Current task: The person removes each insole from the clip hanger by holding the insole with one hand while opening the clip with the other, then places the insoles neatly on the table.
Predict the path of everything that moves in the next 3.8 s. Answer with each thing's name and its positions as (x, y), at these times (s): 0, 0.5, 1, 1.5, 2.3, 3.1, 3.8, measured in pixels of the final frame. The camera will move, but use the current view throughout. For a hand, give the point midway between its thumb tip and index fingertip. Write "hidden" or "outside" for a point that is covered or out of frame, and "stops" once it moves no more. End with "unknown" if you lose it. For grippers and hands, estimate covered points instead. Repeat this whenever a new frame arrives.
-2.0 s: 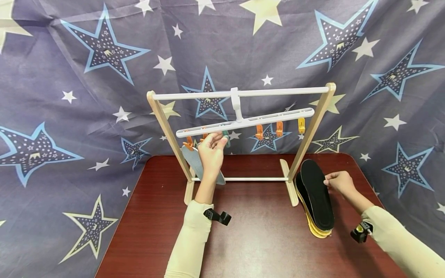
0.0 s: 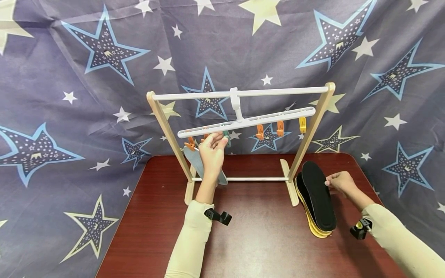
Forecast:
black insole: (318, 195) (318, 199) (317, 200) (316, 202) (316, 203) (315, 202) (311, 201)
right hand: (319, 181) (318, 185) (315, 185) (314, 188) stops

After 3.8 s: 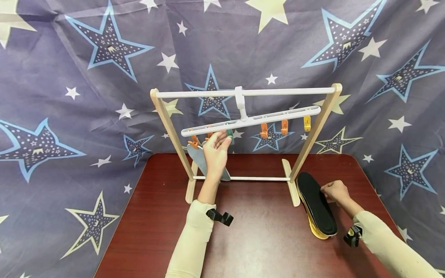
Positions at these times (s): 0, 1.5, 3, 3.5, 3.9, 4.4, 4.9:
left hand: (223, 134) (212, 139) (204, 137) stops
right hand: (314, 190) (302, 175) (243, 151) (231, 153) (225, 155) (224, 157) (223, 158)

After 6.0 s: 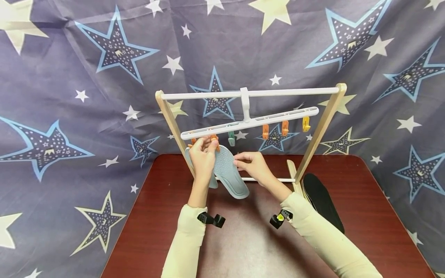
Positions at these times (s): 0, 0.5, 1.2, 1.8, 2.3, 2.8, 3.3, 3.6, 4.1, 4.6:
light blue insole: (229, 171) (229, 172) (230, 173) (229, 173) (230, 172) (233, 173) (238, 177) (245, 177) (258, 180) (276, 182)
right hand: (228, 160) (228, 160) (228, 161) (228, 161) (231, 161) (234, 161) (240, 165) (247, 165) (261, 169) (279, 171)

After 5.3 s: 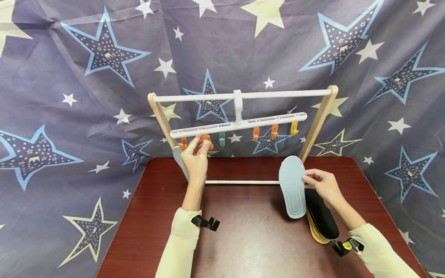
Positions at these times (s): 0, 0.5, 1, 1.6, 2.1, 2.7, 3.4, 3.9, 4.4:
light blue insole: (293, 186) (310, 186) (319, 189) (321, 200) (320, 202) (318, 203) stops
right hand: (296, 175) (311, 174) (320, 176) (321, 184) (320, 186) (316, 186) (313, 188) stops

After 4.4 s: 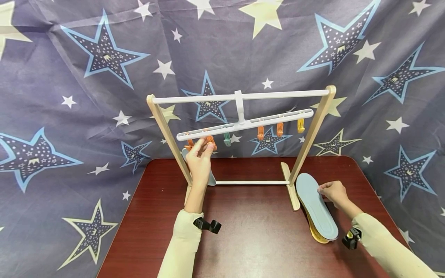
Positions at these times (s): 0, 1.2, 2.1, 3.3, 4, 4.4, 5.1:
left hand: (204, 140) (203, 139) (202, 140) (174, 147) (183, 142) (183, 147) (185, 152)
right hand: (312, 190) (311, 192) (311, 192) (307, 187) (273, 170) (245, 165) (215, 164)

